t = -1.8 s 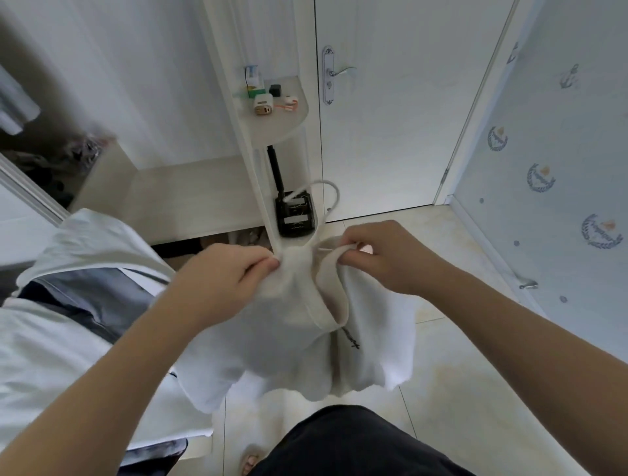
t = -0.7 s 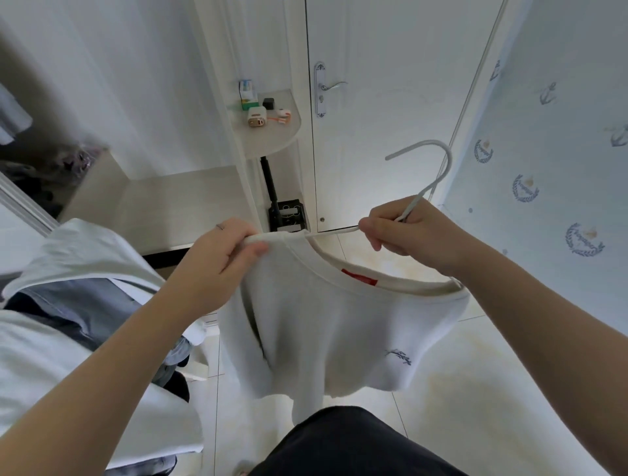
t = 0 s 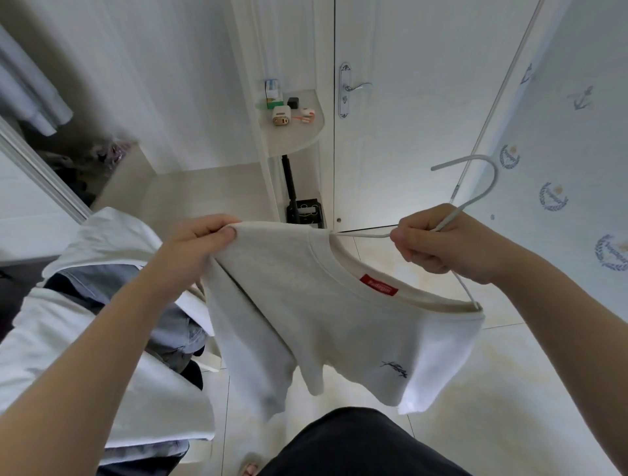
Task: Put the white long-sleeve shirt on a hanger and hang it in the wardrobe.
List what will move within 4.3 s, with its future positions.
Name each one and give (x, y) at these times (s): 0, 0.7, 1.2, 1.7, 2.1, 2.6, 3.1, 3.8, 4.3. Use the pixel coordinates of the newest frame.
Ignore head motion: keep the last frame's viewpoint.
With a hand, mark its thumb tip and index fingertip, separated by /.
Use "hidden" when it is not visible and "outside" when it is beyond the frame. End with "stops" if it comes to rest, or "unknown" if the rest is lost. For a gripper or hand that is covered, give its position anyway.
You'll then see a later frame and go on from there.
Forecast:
white long-sleeve shirt: (339, 319) (339, 335) (352, 339) (356, 343) (362, 354) (351, 328) (316, 294) (335, 295) (316, 298)
white wire hanger: (427, 238) (439, 235) (427, 244) (424, 252) (398, 245) (364, 223) (297, 174) (297, 154) (294, 163)
left hand: (232, 226)/(248, 232) (213, 272)/(216, 264) (252, 257)/(267, 255) (285, 260)/(284, 261) (298, 254)/(300, 259) (288, 232)/(285, 237) (238, 204)/(238, 211) (235, 194)/(243, 194) (231, 192)/(243, 189)
right hand: (391, 232)/(415, 260) (400, 229)/(429, 256) (388, 242)/(413, 269) (389, 250)/(408, 275) (363, 241)/(383, 266) (357, 229)/(359, 232) (435, 241)/(430, 241) (424, 200)/(422, 193) (426, 220)/(420, 208)

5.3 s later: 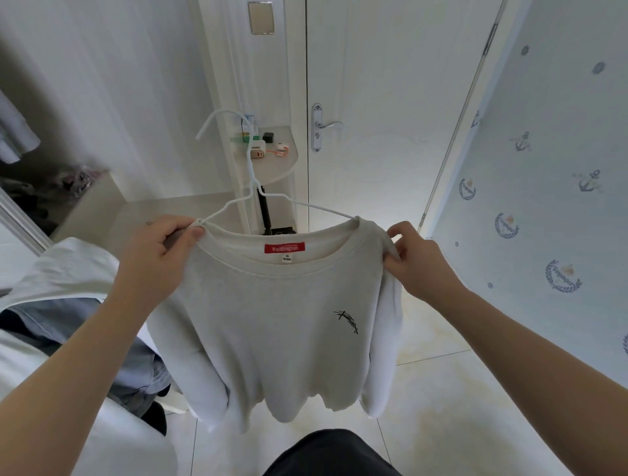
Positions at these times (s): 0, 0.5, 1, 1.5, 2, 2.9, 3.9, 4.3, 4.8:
white long-sleeve shirt: (283, 324) (288, 330) (281, 329) (283, 339) (312, 335) (305, 325) (283, 297) (229, 230) (119, 100)
white wire hanger: (258, 196) (252, 207) (257, 204) (257, 210) (319, 202) (294, 170) (247, 132) (157, 37) outside
left hand: (199, 228)/(203, 228) (192, 241)/(197, 243) (197, 236)/(208, 236) (199, 241)/(203, 244) (228, 245)/(229, 236) (194, 212)/(203, 220) (147, 176)/(154, 187) (94, 88)/(105, 99) outside
right hand: (386, 255)/(387, 242) (391, 236)/(383, 242) (383, 243)/(374, 250) (375, 253)/(371, 247) (337, 207)/(333, 221) (351, 189)/(339, 184) (361, 182)/(359, 196) (275, 121)/(253, 122) outside

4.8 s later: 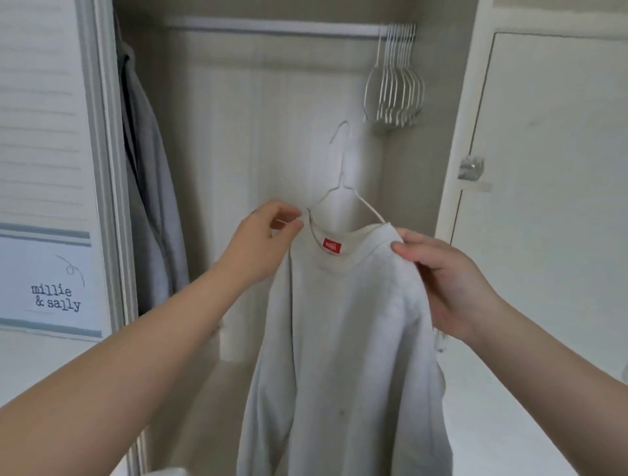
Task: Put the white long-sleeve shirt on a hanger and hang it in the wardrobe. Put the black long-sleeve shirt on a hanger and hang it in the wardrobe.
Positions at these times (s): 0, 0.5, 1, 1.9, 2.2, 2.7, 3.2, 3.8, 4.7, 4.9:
white long-sleeve shirt: (343, 358) (275, 242) (262, 176) (231, 188) (233, 198) (202, 190) (167, 186) (180, 177) hidden hidden
white wire hanger: (341, 189) (281, 107) (277, 54) (254, 70) (249, 70) (199, 67) (148, 65) (157, 70) hidden hidden
left hand: (298, 219)/(301, 216) (288, 179)/(279, 179) (256, 139)/(255, 131) (224, 153)/(227, 145) (223, 165)/(221, 153) (182, 159)/(188, 150) (149, 160)/(151, 133) (156, 152)/(155, 138) unknown
right hand: (394, 252)/(367, 245) (291, 140)/(286, 136) (274, 71)/(271, 68) (252, 93)/(257, 100) (252, 91)/(252, 102) (207, 95)/(209, 104) (153, 93)/(155, 100) (167, 83)/(168, 67) unknown

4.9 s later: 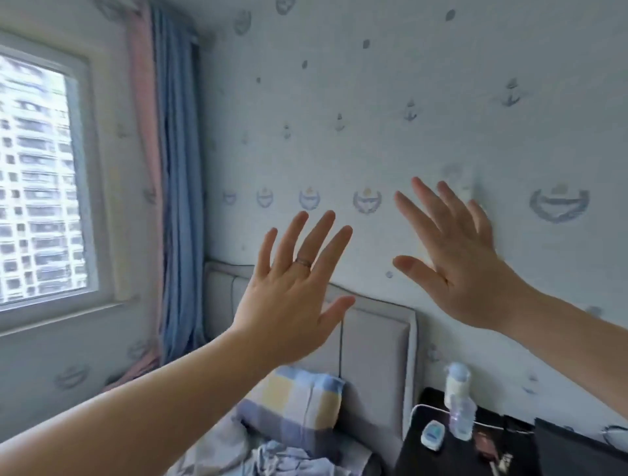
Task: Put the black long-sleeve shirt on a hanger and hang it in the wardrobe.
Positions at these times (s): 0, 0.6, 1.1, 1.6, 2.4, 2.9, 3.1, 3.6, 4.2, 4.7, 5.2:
left hand: (353, 294)/(342, 225) outside outside unknown
right hand: (400, 254)/(397, 197) (26, 460)/(27, 419) outside outside outside outside outside outside unknown

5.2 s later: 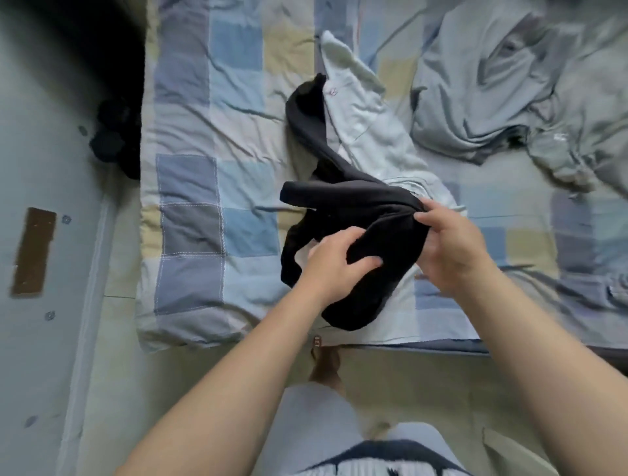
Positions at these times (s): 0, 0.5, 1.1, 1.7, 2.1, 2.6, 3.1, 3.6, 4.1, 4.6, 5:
black long-sleeve shirt: (358, 231) outside hidden hidden hidden hidden hidden hidden hidden hidden hidden
left hand: (381, 255)/(372, 238) outside unknown
right hand: (414, 223)/(395, 203) outside outside unknown

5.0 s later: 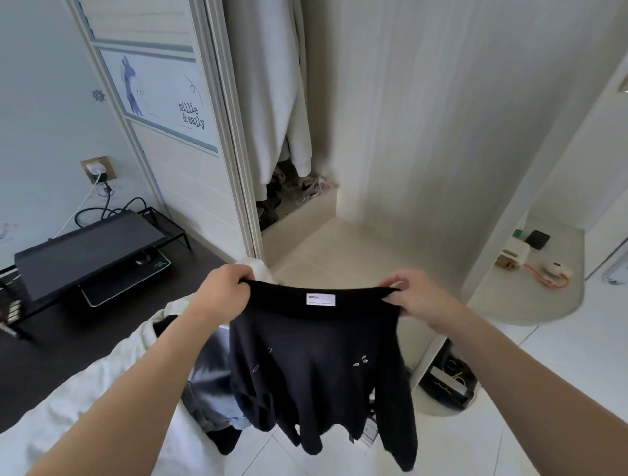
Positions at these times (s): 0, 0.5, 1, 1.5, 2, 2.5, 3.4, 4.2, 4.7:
black long-sleeve shirt: (322, 358) (335, 295) (327, 123) outside outside outside (363, 46) outside outside
left hand: (234, 290)/(245, 294) (265, 182)/(274, 194) outside outside outside outside outside (409, 333)/(386, 351) (399, 450)/(397, 457)
right hand: (388, 300)/(380, 294) (388, 174)/(383, 193) outside outside outside outside unknown

